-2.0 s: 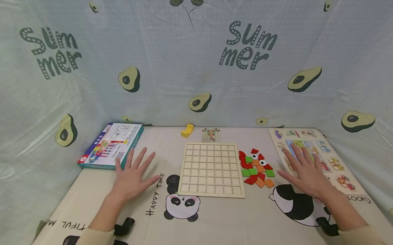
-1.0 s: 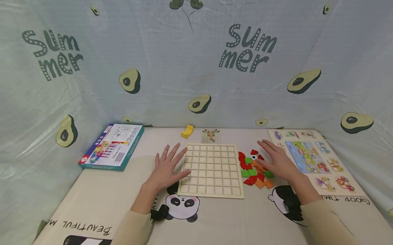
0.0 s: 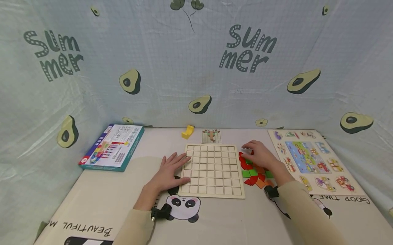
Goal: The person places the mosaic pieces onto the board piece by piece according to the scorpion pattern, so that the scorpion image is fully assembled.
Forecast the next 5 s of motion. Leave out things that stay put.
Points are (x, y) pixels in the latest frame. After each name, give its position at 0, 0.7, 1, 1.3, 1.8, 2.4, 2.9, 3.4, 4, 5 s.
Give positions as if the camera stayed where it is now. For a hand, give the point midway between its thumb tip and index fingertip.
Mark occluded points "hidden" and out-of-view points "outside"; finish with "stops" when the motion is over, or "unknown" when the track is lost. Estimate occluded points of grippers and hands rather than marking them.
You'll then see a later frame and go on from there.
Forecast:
red quarter-circle mosaic piece: (241, 154) (242, 154) (242, 154) (243, 153) (238, 152) (232, 154) stops
right hand: (239, 152) (238, 153) (238, 154) (239, 151) (234, 151) (231, 153) (230, 153) (236, 150) (240, 157) (239, 156)

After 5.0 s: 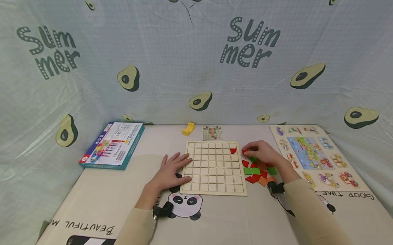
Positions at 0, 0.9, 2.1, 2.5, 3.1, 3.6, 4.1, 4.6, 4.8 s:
red quarter-circle mosaic piece: (244, 151) (233, 145) (226, 145) stops
right hand: (240, 153) (230, 145) (224, 145) (226, 144) (240, 141) (251, 145) (250, 155) (248, 159) (248, 160)

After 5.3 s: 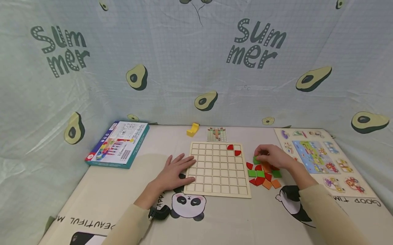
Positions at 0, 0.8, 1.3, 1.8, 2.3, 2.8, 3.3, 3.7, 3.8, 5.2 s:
green square mosaic piece: (257, 160) (235, 152) (232, 152) stops
right hand: (252, 158) (231, 149) (228, 149) (227, 151) (228, 151) (237, 148) (250, 150) (257, 154) (258, 154) (262, 156)

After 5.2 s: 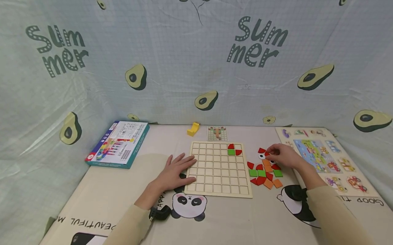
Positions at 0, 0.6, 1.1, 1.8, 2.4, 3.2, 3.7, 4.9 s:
red quarter-circle mosaic piece: (267, 154) (266, 154) (263, 150) (249, 151) (240, 150) (233, 151) (230, 151) (224, 152)
right hand: (263, 156) (262, 156) (260, 152) (245, 151) (235, 150) (227, 153) (224, 152) (220, 151)

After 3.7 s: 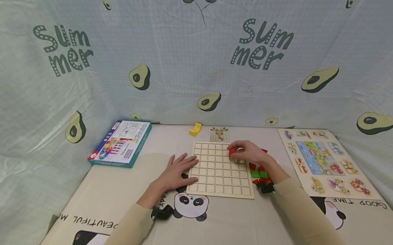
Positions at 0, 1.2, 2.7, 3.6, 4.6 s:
right hand: (226, 153) (222, 151) (242, 146) (255, 153) (266, 157)

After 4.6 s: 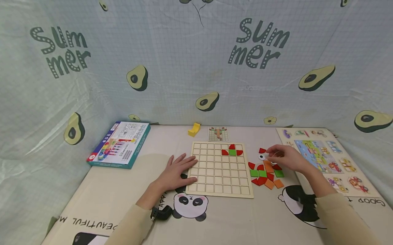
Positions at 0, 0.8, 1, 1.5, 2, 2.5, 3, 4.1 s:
right hand: (264, 156) (268, 160) (268, 161) (263, 163) (263, 165) (263, 163) (259, 159) (255, 157)

